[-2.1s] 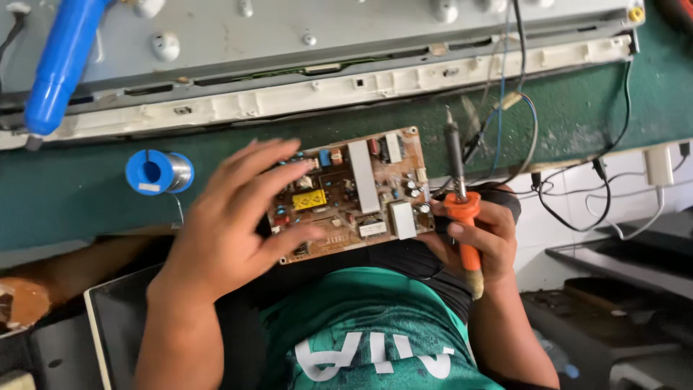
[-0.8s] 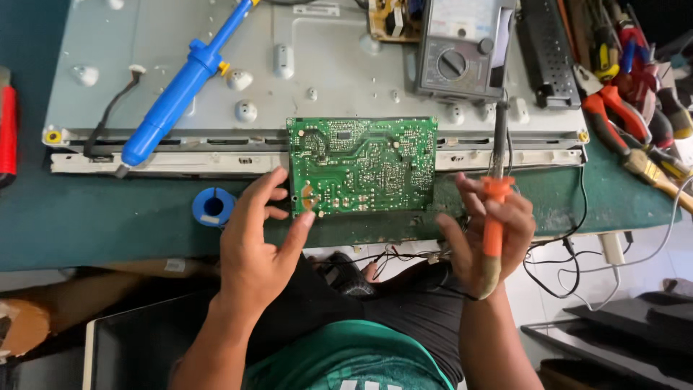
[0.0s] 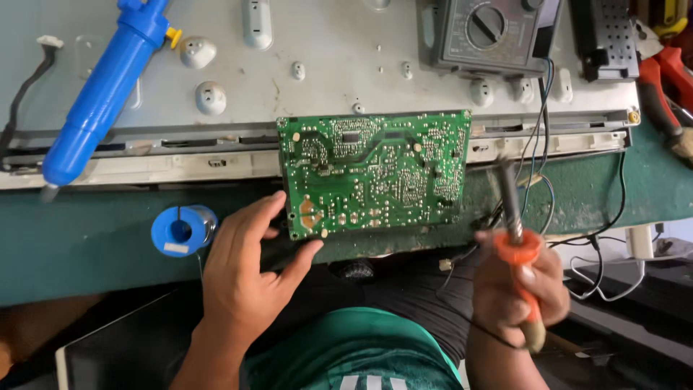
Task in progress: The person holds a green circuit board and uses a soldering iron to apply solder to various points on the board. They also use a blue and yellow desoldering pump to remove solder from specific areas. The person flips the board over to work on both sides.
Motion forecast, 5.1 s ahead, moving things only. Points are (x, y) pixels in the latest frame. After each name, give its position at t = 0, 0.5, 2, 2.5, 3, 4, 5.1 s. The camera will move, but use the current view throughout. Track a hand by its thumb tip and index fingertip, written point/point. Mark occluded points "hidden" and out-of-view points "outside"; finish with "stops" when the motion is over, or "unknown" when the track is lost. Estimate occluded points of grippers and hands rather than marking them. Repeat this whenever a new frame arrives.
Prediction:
green and brown circuit board: (375, 173) (371, 179) (421, 291) (455, 331) (456, 330) (442, 325) (375, 200)
orange soldering iron: (518, 248) (502, 277) (620, 219) (592, 214) (598, 219) (641, 244) (553, 195)
left hand: (315, 241)/(280, 201) (316, 240)/(279, 201) (335, 334)/(313, 311) outside outside outside (308, 270)/(279, 232)
right hand: (520, 308)/(525, 273) (522, 298)/(526, 288) (609, 250)/(632, 234) (562, 240)/(610, 223) (561, 251)/(613, 231) (587, 266)/(654, 264) (560, 229)/(564, 212)

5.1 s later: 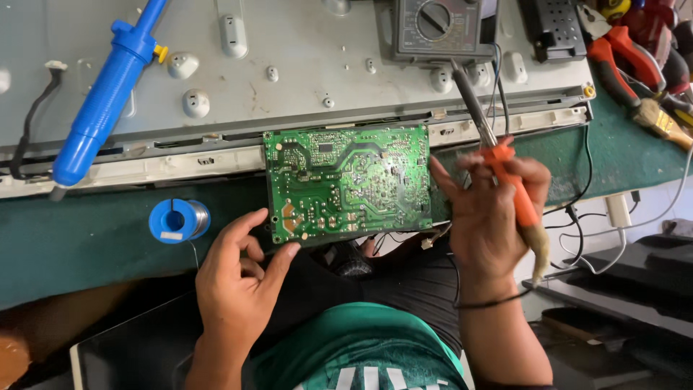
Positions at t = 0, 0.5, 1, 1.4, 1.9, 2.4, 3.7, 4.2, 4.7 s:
green and brown circuit board: (349, 182) (349, 183) (338, 151) stops
orange soldering iron: (498, 156) (490, 158) (460, 253) (470, 254) (460, 240) (435, 290) (449, 214) (445, 228) (437, 213)
blue spool of solder wire: (179, 221) (179, 221) (179, 221) (180, 223) (182, 225) (332, 309) (257, 228) (309, 216) (314, 212)
left hand: (290, 249)/(261, 215) (297, 248)/(266, 209) (248, 123)/(275, 66) (233, 137)/(209, 74) (210, 222)/(166, 203) (383, 305)/(337, 284) (294, 209)/(261, 190) (324, 201)/(311, 174) (331, 196)/(319, 171)
right hand: (506, 185)/(510, 171) (506, 190)/(506, 174) (483, 300)/(480, 276) (491, 297)/(485, 272) (478, 282)/(476, 260) (401, 318)/(440, 330) (456, 265)/(449, 237) (461, 239)/(466, 234) (454, 224)/(458, 217)

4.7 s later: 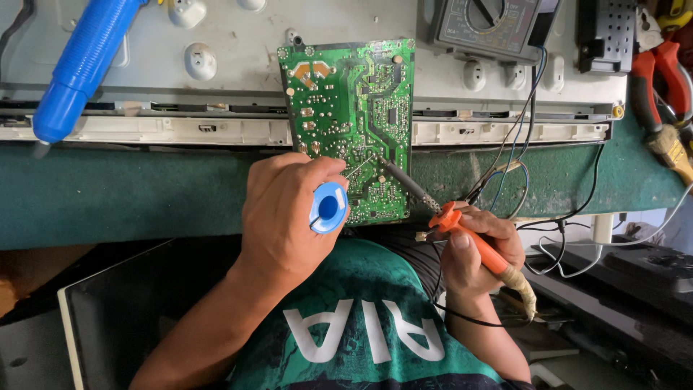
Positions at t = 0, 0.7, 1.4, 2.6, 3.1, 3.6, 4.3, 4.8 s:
blue spool of solder wire: (328, 207) (334, 202) (335, 201) (338, 198) (204, 210) (170, 192) stops
blue and yellow desoldering pump: (106, 22) (106, 22) (106, 22) (106, 22) (106, 22) (106, 22) outside (260, 157)
left hand: (345, 189)/(340, 167) (353, 189)/(347, 165) (352, 186)/(348, 164) (354, 189)/(350, 161) (259, 194)/(201, 169) (211, 197)/(133, 143) (16, 119)/outside (263, 248)/(255, 69)

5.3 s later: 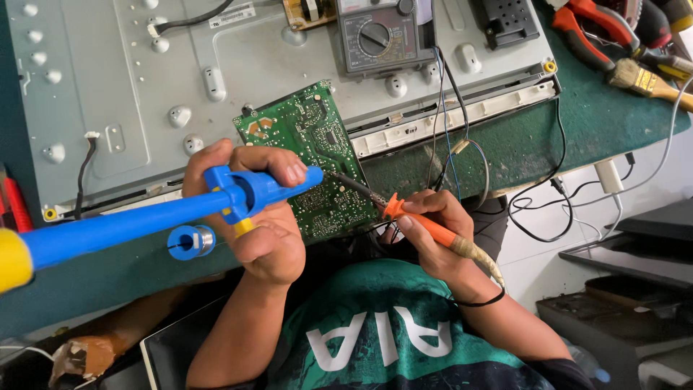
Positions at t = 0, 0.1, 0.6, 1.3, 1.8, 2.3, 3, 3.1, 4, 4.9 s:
orange soldering iron: (394, 208) (393, 208) (394, 208) (394, 208) (403, 208) (490, 208) (446, 180) (430, 177) (399, 201) (391, 207)
blue spool of solder wire: (191, 242) (191, 242) (191, 242) (191, 242) (191, 242) (191, 242) (191, 242) (191, 242) (191, 242) (232, 239)
blue and yellow desoldering pump: (238, 195) (241, 199) (251, 202) (257, 201) (278, 195) (323, 275) (330, 272) (286, 260) (171, 296) (208, 270)
left hand: (249, 249)/(227, 151) (261, 233)/(231, 156) (258, 226)/(241, 161) (270, 258)/(250, 159) (298, 233)/(282, 163) (352, 314)/(337, 262) (341, 293)/(325, 262) (314, 270)/(279, 246) (213, 266)/(181, 283) (258, 256)/(203, 246)
right hand: (402, 219)/(413, 215) (403, 219)/(412, 215) (402, 219)/(412, 215) (402, 219)/(412, 215) (413, 216)/(423, 213) (527, 232)/(517, 216) (480, 191)/(470, 183) (460, 185)/(452, 178) (411, 208)/(417, 201) (403, 211)/(411, 206)

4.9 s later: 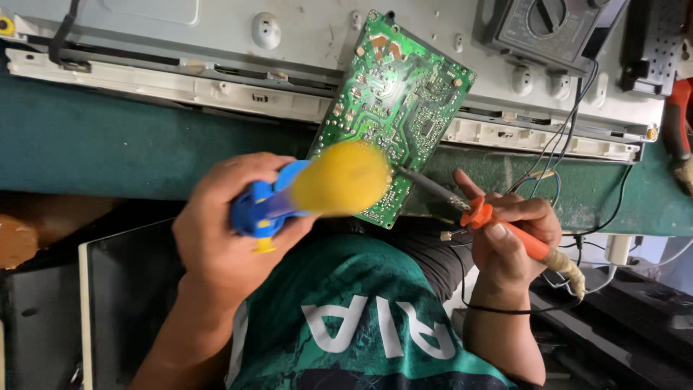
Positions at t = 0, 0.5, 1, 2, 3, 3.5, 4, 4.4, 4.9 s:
blue spool of solder wire: (295, 179) (335, 181) (340, 183) (339, 175) (192, 152) stops
blue and yellow desoldering pump: (260, 208) (305, 204) (312, 206) (313, 199) (88, 175) (196, 199) (353, 223) (384, 232) (388, 230)
left hand: (319, 211)/(269, 177) (345, 205)/(309, 169) (347, 201)/(317, 168) (346, 200)/(315, 159) (206, 201)/(74, 141) (205, 227)/(227, 147) (351, 343)/(344, 166) (385, 348)/(375, 175) (390, 340)/(383, 173)
right hand: (496, 226)/(500, 222) (487, 224)/(493, 218) (486, 222)/(489, 217) (484, 224)/(491, 215) (485, 221)/(491, 214) (486, 216)/(491, 213) stops

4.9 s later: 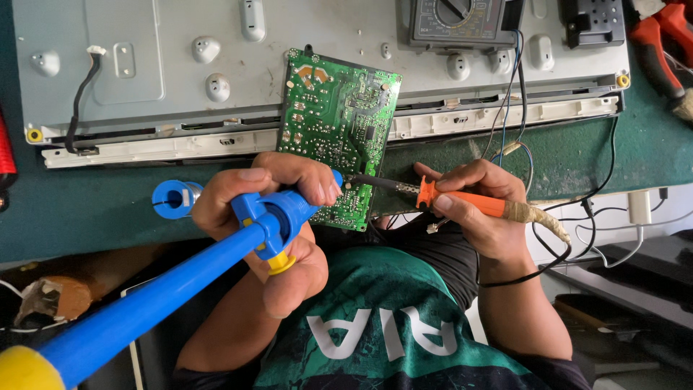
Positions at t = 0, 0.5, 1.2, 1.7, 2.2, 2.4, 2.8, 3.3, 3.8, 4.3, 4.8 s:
orange soldering iron: (427, 194) (426, 193) (426, 194) (426, 193) (426, 193) (427, 193) (469, 192) (466, 252) (519, 235) (506, 247) (492, 191)
blue and yellow desoldering pump: (265, 227) (266, 227) (266, 225) (273, 223) (281, 221) (294, 222) (182, 268) (378, 282) (370, 276) (374, 283) (340, 261)
left hand: (278, 315)/(257, 183) (278, 314)/(258, 182) (279, 315)/(259, 181) (282, 311)/(266, 181) (291, 305)/(276, 181) (321, 239)/(297, 187) (179, 372)/(162, 227) (400, 341)/(376, 266) (394, 310)/(374, 257) (395, 344)/(379, 253) (354, 287)/(344, 246)
right hand: (440, 197)/(447, 193) (440, 196)/(446, 192) (439, 196)/(445, 192) (440, 196)/(446, 192) (440, 196)/(446, 192) (442, 196)/(447, 193) (489, 199)/(495, 195) (508, 291)/(503, 268) (611, 295)/(560, 251) (605, 309)/(547, 262) (541, 202)/(517, 197)

